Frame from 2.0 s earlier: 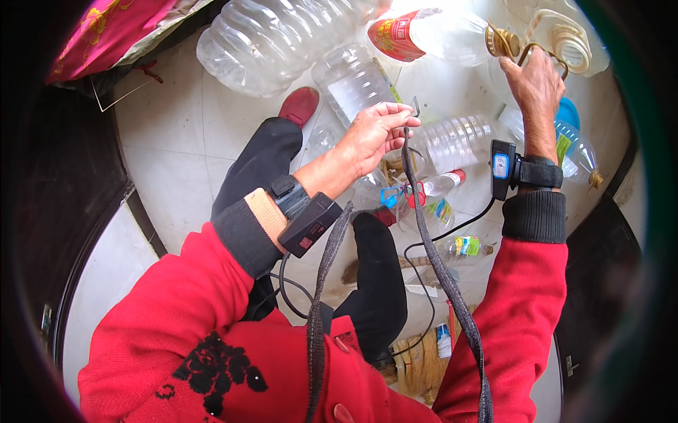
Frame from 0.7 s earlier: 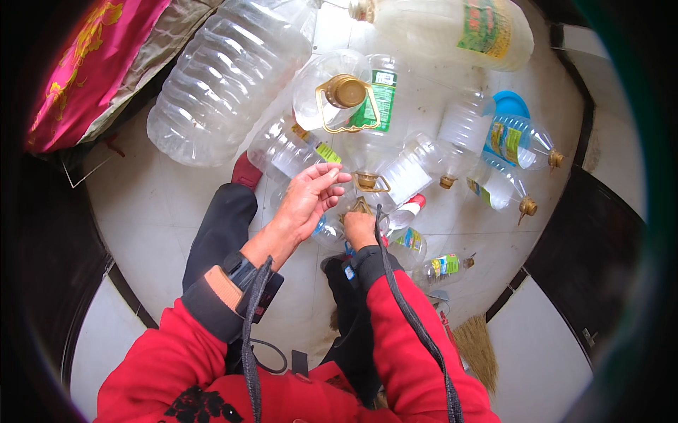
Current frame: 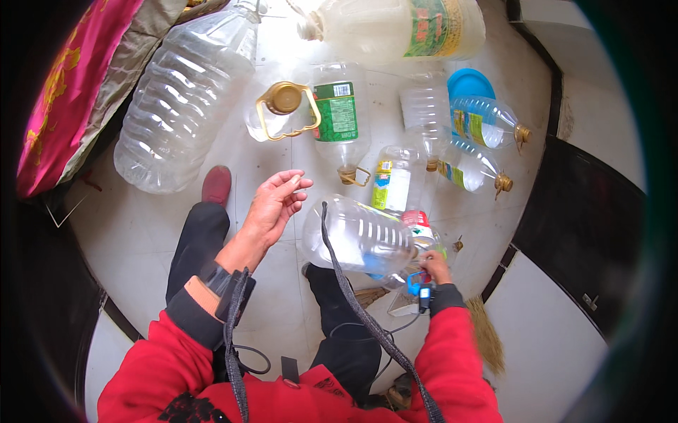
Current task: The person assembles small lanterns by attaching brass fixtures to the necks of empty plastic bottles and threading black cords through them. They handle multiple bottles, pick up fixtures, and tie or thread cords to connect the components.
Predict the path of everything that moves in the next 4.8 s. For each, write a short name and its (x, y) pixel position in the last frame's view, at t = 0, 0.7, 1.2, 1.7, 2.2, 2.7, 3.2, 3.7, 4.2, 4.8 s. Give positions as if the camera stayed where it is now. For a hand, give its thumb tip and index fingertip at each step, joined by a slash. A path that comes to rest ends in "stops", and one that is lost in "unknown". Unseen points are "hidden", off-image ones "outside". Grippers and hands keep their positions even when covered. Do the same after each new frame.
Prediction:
dark flat cord: hidden hidden hidden hidden (346, 254) (365, 258) (370, 249) (360, 234) (351, 186) (352, 190)
clear bottle with blue cap and handle: (379, 266) (428, 245) (464, 227) (467, 240) (266, 255) (240, 245) (250, 232) (245, 230) (244, 209) (235, 207)
clear bottle with red cap and handle: (420, 235) (510, 192) (503, 186) (506, 229) (315, 265) (274, 229) (271, 207) (268, 210) (261, 166) (272, 160)
ribbed clear bottle with gold cap: (358, 235) (438, 219) (427, 199) (471, 146) (349, 159) (343, 173) (334, 161) (322, 177) stops
ribbed clear bottle with gold cap: (397, 182) (416, 170) (468, 165) (523, 163) (405, 197) (422, 221) (417, 207) (401, 204) (399, 211) (380, 220)
clear bottle with gold cap: hidden hidden hidden (423, 184) (332, 213) (312, 201) (314, 208) (305, 208) stops
left hand: (296, 178)/(301, 174) (302, 188)/(305, 184) (309, 188)/(312, 186) (325, 189)/(328, 186) (356, 228)/(355, 241) (370, 282)/(363, 279) (362, 276)/(357, 273) (358, 245)/(345, 249) (331, 204)/(335, 187) (346, 218)/(347, 209)
right hand: (419, 263)/(420, 259) (493, 204)/(505, 181) (491, 195)/(494, 194) (523, 235)/(525, 237) (348, 261)/(356, 257) (371, 218)/(367, 222) (368, 202)/(379, 195) (361, 235)/(357, 219) (361, 191)/(364, 197) (398, 162)/(402, 148)

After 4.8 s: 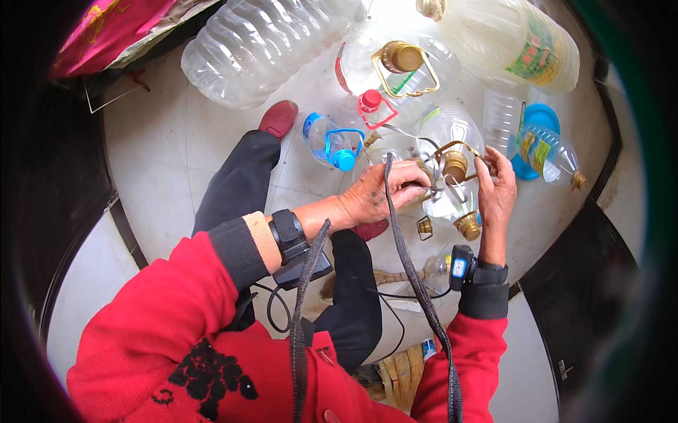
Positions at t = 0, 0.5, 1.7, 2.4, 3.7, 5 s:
dark flat cord: (432, 169) (442, 196) (487, 90) (502, 91) (459, 50) (395, 151)
clear bottle with blue cap and handle: (326, 140) (326, 136) (358, 107) (378, 111) (366, 104) (373, 146)
clear bottle with red cap and handle: (366, 111) (378, 115) (366, 140) (428, 133) (420, 150) (420, 150)
large oil bottle with red label: (379, 66) (379, 66) (379, 66) (379, 66) (384, 62) (354, 79)
clear bottle with gold cap: (383, 164) (385, 223) (387, 208) (404, 201) (392, 208) (392, 208)
left hand: (420, 193)/(424, 185) (409, 174)/(415, 159) (396, 169)/(396, 146) (379, 150)/(385, 138) (389, 122)/(394, 85) (395, 119)/(380, 116)
right hand: (479, 161)/(486, 150) (455, 210)/(449, 201) (549, 76)/(522, 59) (581, 105)/(571, 88) (418, 107)/(416, 103) (390, 145)/(397, 143)

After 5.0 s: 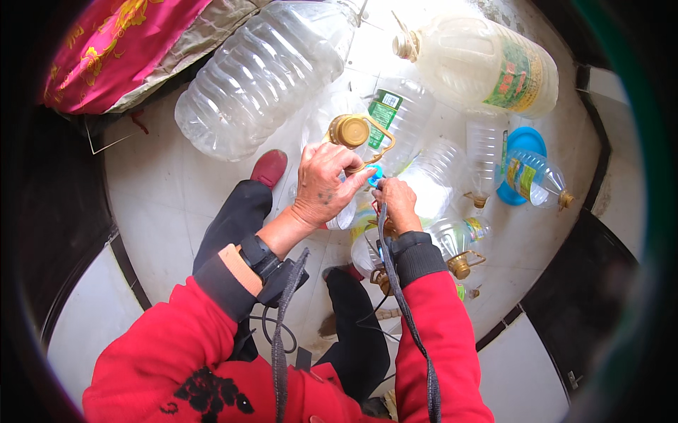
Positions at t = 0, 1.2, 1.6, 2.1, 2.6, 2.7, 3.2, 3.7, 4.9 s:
dark flat cord: (379, 196) (499, 289) (506, 372) (561, 405) (384, 198) (384, 195) (383, 188) (411, 250) (641, 306)
clear bottle with blue cap and handle: (355, 196) (620, 232) hidden hidden hidden hidden hidden (572, 265) (535, 249)
clear bottle with red cap and handle: (393, 202) (393, 202) (393, 202) (393, 202) (393, 202) (393, 202) (393, 202) (418, 170) (604, 346)
large oil bottle with red label: (334, 132) (418, 179) (459, 188) (580, 23) hidden hidden (217, 11) (292, 138) (392, 204)
ribbed clear bottle with gold cap: (429, 174) (429, 174) (429, 174) (429, 174) (429, 174) (429, 174) (429, 174) (438, 197) (509, 227)
clear bottle with gold cap: (371, 249) (371, 249) (371, 249) (371, 249) (371, 249) (371, 249) (371, 249) (342, 220) (461, 294)
left hand: (370, 173)/(356, 172) (402, 314)/(403, 122) unknown
right hand: (374, 191)/(381, 188) outside/(519, 342) unknown

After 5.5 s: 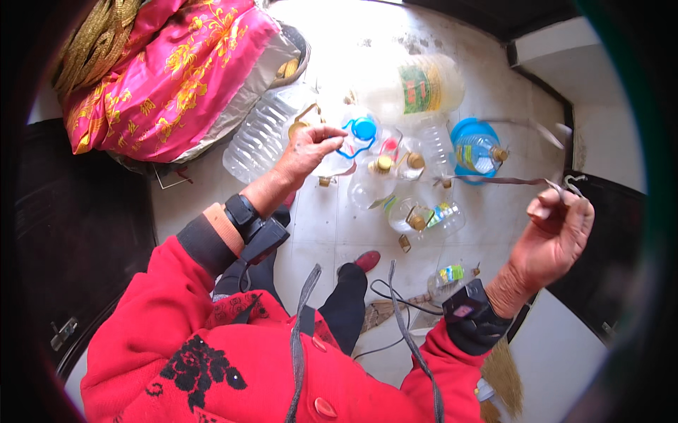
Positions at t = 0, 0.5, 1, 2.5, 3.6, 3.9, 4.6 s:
dark flat cord: (519, 181) (607, 207) (623, 70) (468, 139) (565, 123) hidden outside
clear bottle with blue cap and handle: (355, 129) (371, 125) (389, 117) (370, 118) stops
clear bottle with red cap and handle: (387, 146) (396, 131) hidden (358, 151) stops
large oil bottle with red label: (326, 153) (336, 151) (349, 137) hidden (378, 175) stops
ribbed clear bottle with gold cap: (411, 159) (425, 147) (425, 185) stops
clear bottle with gold cap: (373, 185) (385, 171) (371, 205) stops
left hand: (342, 144)/(348, 139) (348, 138)/(356, 133) (378, 128)/(384, 121) (457, 162)/(462, 151) outside/(522, 6) unknown

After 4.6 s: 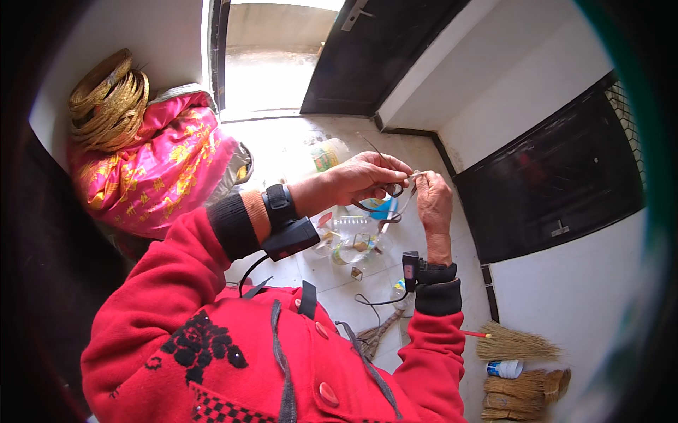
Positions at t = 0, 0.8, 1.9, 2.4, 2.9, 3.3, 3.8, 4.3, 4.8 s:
dark flat cord: (403, 188) (374, 183) (372, 196) (374, 203) (372, 198) (370, 209) (350, 223) (352, 229) (372, 197)
left hand: (401, 173)/(408, 173) (368, 174)/(372, 161) (359, 187)/(356, 195) (339, 186)/(339, 188) (282, 144)/(281, 145) (267, 133)/(266, 134) (217, 106)/(215, 106) (240, 101)/(238, 102) (351, 162)/(351, 162)
right hand: (418, 176)/(418, 179) (399, 169)/(396, 171) (449, 183)/(443, 182) (456, 188)/(452, 190) (507, 265)/(504, 263) (509, 301)/(503, 308) (516, 360)/(511, 364) (516, 345)/(514, 347) (397, 225)/(400, 221)

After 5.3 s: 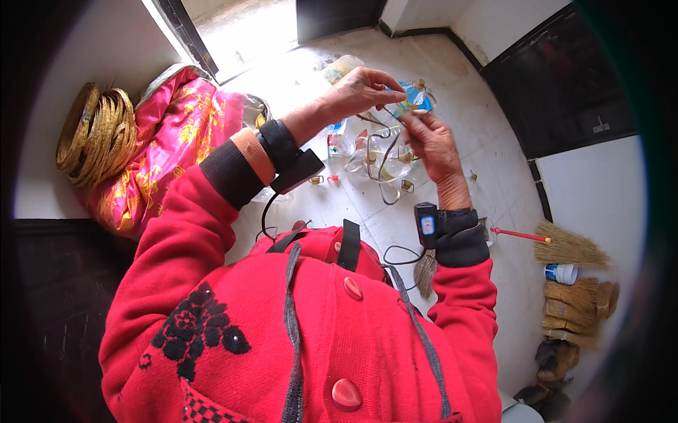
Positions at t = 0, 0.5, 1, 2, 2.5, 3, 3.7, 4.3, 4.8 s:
dark flat cord: (387, 143) (409, 111) (415, 105) (410, 122) (428, 124) (425, 121) (415, 132) (407, 114) (376, 106)
left hand: (402, 97)/(402, 97) (357, 99)/(361, 96) (365, 95)/(371, 95) (407, 123)/(415, 118) (406, 118)/(413, 123) (406, 118)/(409, 133) (410, 124)/(411, 132) (400, 106)/(399, 113) (362, 91)/(366, 95)
right hand: (411, 119)/(405, 120) (475, 123)/(468, 131) (495, 124)/(486, 130) (427, 105)/(418, 106) (452, 108)/(441, 108) (453, 109)/(442, 108) (428, 107)/(418, 106) (418, 109)/(411, 107) (386, 105)/(380, 109)

